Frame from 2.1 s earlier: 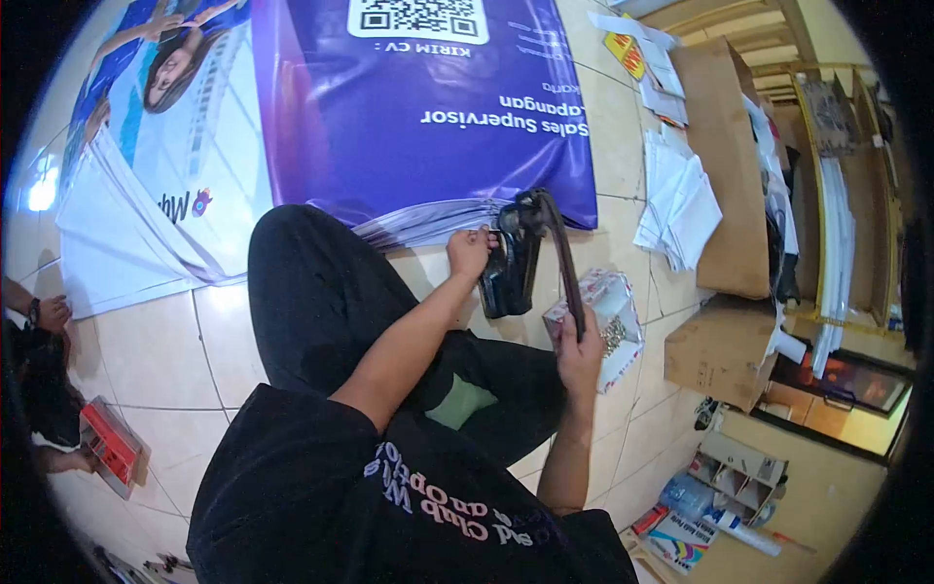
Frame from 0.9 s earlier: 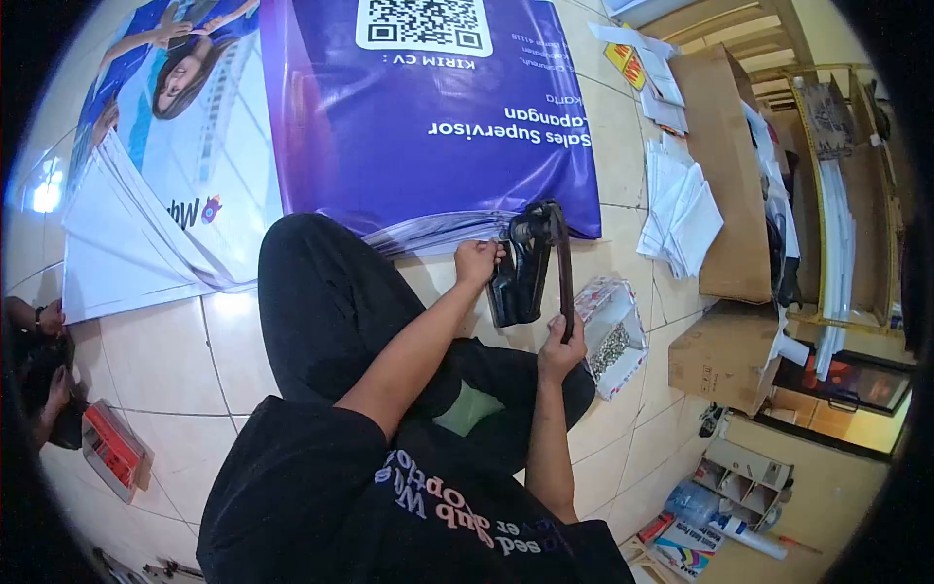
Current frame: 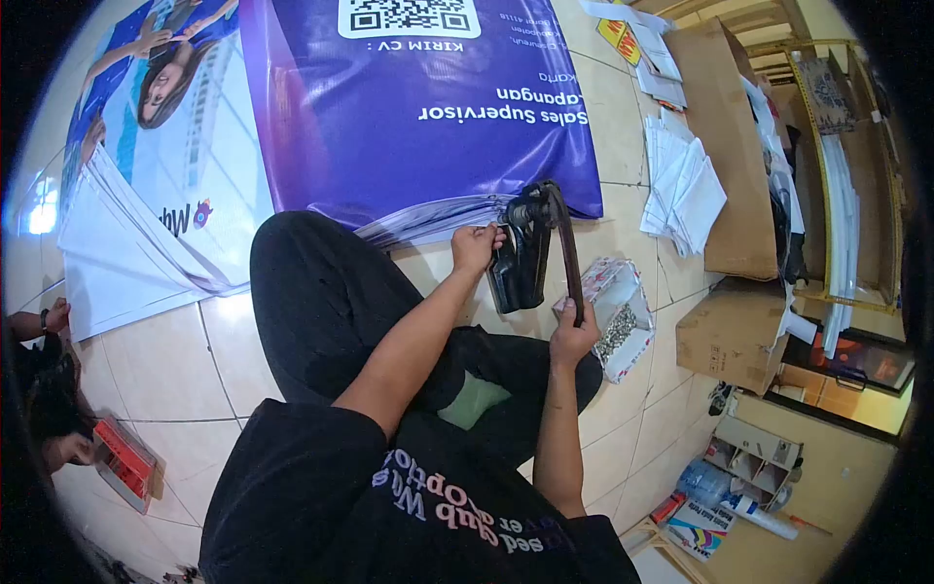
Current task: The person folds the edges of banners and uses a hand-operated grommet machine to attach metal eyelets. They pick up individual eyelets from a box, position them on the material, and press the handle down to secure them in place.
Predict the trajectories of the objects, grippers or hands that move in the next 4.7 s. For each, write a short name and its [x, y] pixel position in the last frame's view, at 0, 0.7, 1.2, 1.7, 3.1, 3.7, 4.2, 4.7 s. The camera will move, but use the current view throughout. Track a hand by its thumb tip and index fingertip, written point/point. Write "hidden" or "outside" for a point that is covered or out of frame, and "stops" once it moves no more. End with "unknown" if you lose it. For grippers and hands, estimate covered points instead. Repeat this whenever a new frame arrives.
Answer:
black hand-lever grommet press: [528, 245] [528, 244] [535, 231] [533, 231] [538, 282] [542, 288] [538, 286] [515, 282]
purple vinyl banner with QR code: [420, 99] [424, 96] [434, 95] [434, 95] [454, 82] [471, 87] [476, 82] [457, 80]
left hand: [493, 223]/[498, 232] [494, 223]/[497, 231] [622, 273]/[619, 245] [616, 268]/[608, 246] [479, 221]/[461, 224] [508, 223]/[518, 207] [504, 185]/[490, 169] [498, 188]/[483, 177]
right hand: [571, 301]/[569, 298] [570, 302]/[562, 306] [603, 303]/[598, 292] [617, 298]/[626, 290] [544, 303]/[549, 296] [547, 305]/[553, 295] [546, 307]/[550, 292] [600, 362]/[608, 349]

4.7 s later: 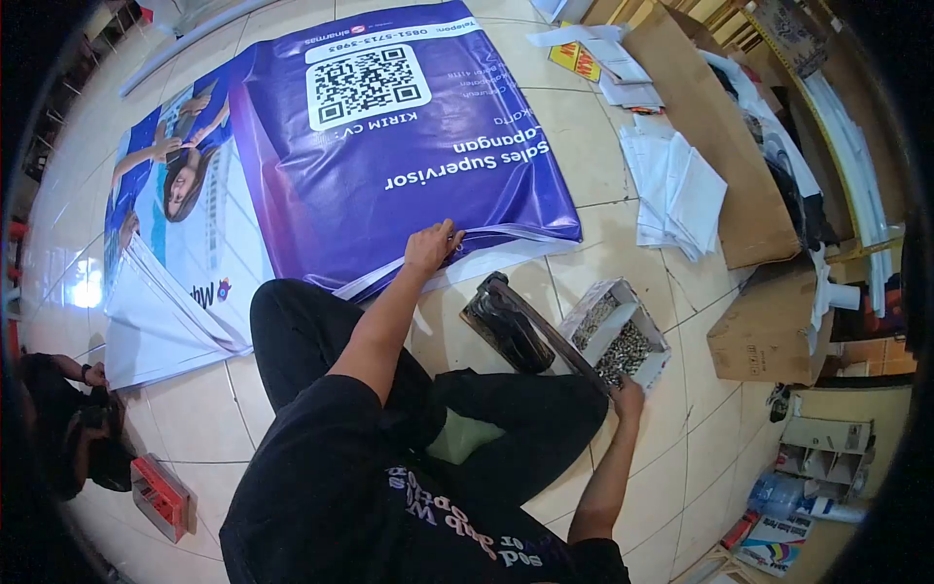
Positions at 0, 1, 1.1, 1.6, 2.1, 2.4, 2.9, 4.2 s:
black hand-lever grommet press: [512, 324] [515, 321] [512, 322] [511, 319] [502, 323] [507, 320] [494, 305] [494, 302]
purple vinyl banner with QR code: [394, 149] [364, 160] [366, 159] [366, 152] [372, 157] [376, 158] [365, 166] [370, 157]
left hand: [461, 236]/[447, 228] [439, 278]/[437, 274] [440, 278]/[438, 271] [446, 274]/[444, 257] [441, 268]/[442, 264] [441, 266]/[439, 265] [456, 286]/[454, 284] [448, 274]/[450, 268]
right hand: [612, 390]/[622, 375] [597, 331]/[601, 320] [553, 311]/[553, 303] [511, 325]/[508, 319] [520, 306]/[511, 296] [509, 335]/[518, 318] [488, 301]/[504, 313] [488, 302]/[499, 310]

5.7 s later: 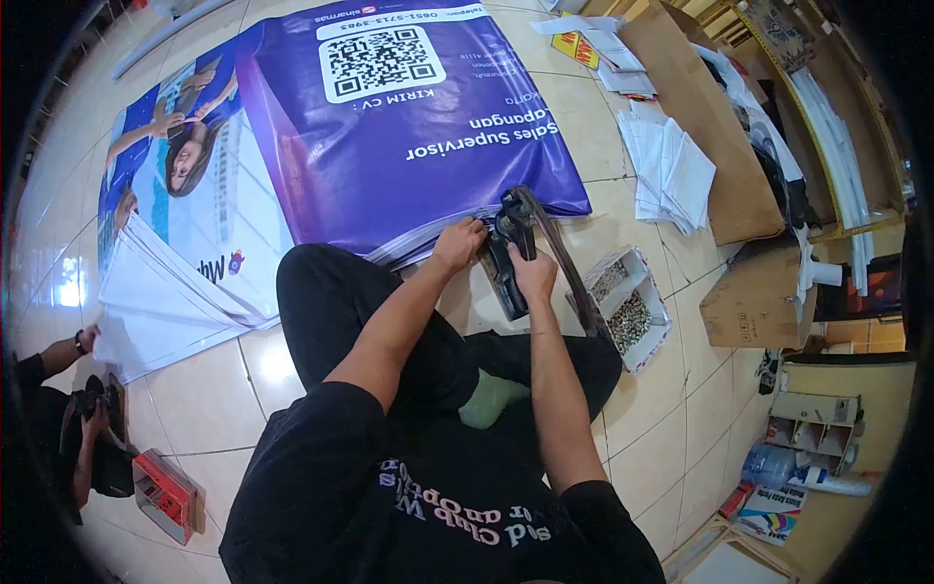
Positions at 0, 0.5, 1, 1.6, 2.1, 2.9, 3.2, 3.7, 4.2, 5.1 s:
left hand: [477, 243]/[478, 238] [478, 238]/[476, 238] [478, 244]/[478, 242] [479, 243]/[482, 241] [493, 255]/[489, 256] [487, 230]/[491, 242] [486, 236]/[488, 250] stops
right hand: [511, 244]/[521, 252] [511, 242]/[523, 255] [511, 237]/[523, 249] [509, 238]/[523, 241] [510, 236]/[523, 243] [509, 235]/[519, 242] [553, 257]/[564, 230] [593, 294]/[599, 290] [606, 288]/[604, 275] [591, 266]/[595, 262]

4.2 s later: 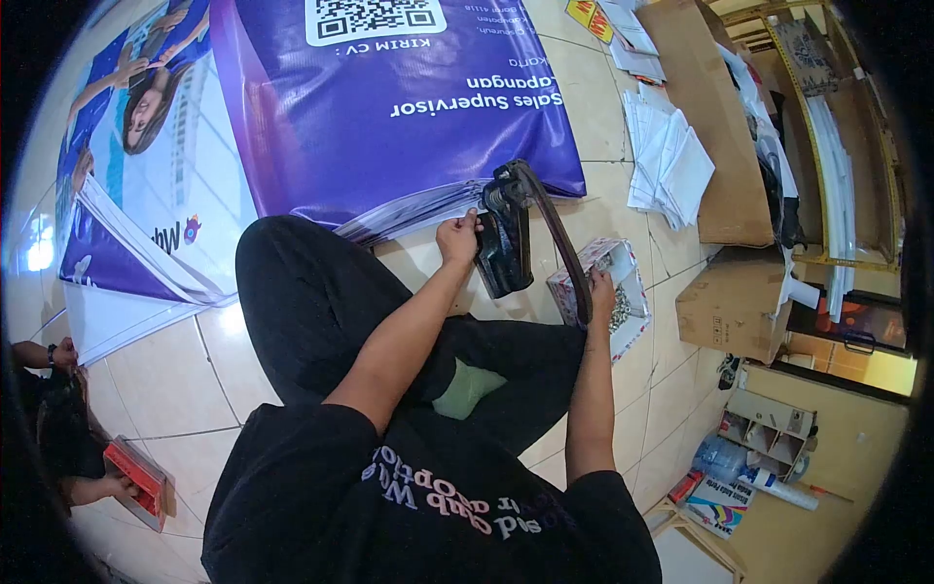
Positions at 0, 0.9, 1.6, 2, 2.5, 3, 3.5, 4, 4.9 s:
purple vinyl banner with QR code: [394, 93] [390, 93] [381, 96] [386, 96] [384, 97] [404, 90] [402, 90] [403, 91] [417, 84]
left hand: [472, 209]/[476, 224] [473, 211]/[468, 225] [473, 212]/[469, 229] [473, 211]/[469, 228] [473, 211]/[469, 226] [475, 210]/[470, 223] [473, 208]/[472, 223] [474, 211]/[470, 223] [625, 292]/[627, 276]
right hand: [593, 280]/[593, 266] [584, 259]/[588, 255] [515, 216]/[510, 213] [518, 210]/[510, 207] [598, 236]/[564, 232] [574, 279]/[552, 287] [580, 275]/[560, 290] [574, 277]/[553, 288] [565, 283]/[554, 285]

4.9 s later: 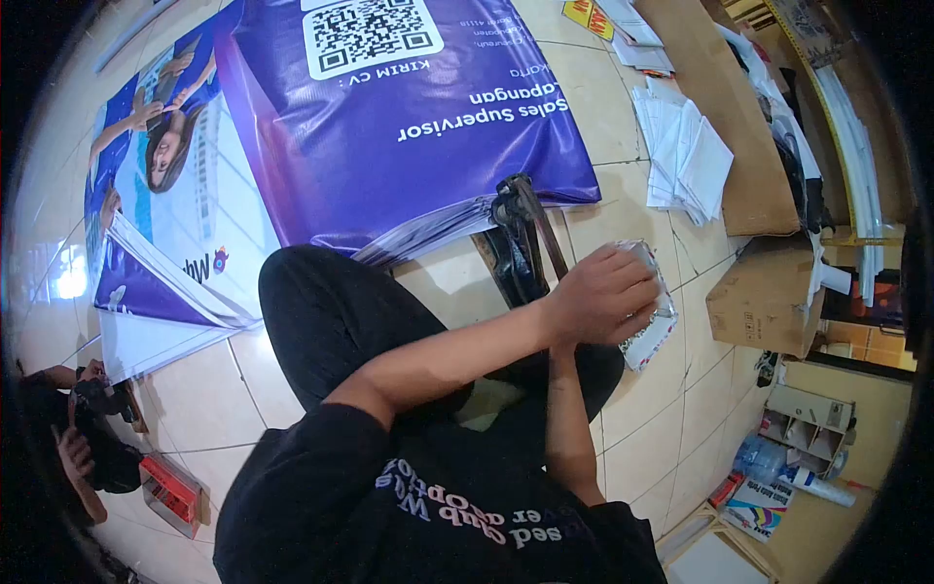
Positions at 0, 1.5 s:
left hand: [628, 299]/[629, 282] [497, 264]/[488, 227]
right hand: [578, 292]/[569, 294] [515, 266]/[530, 259]

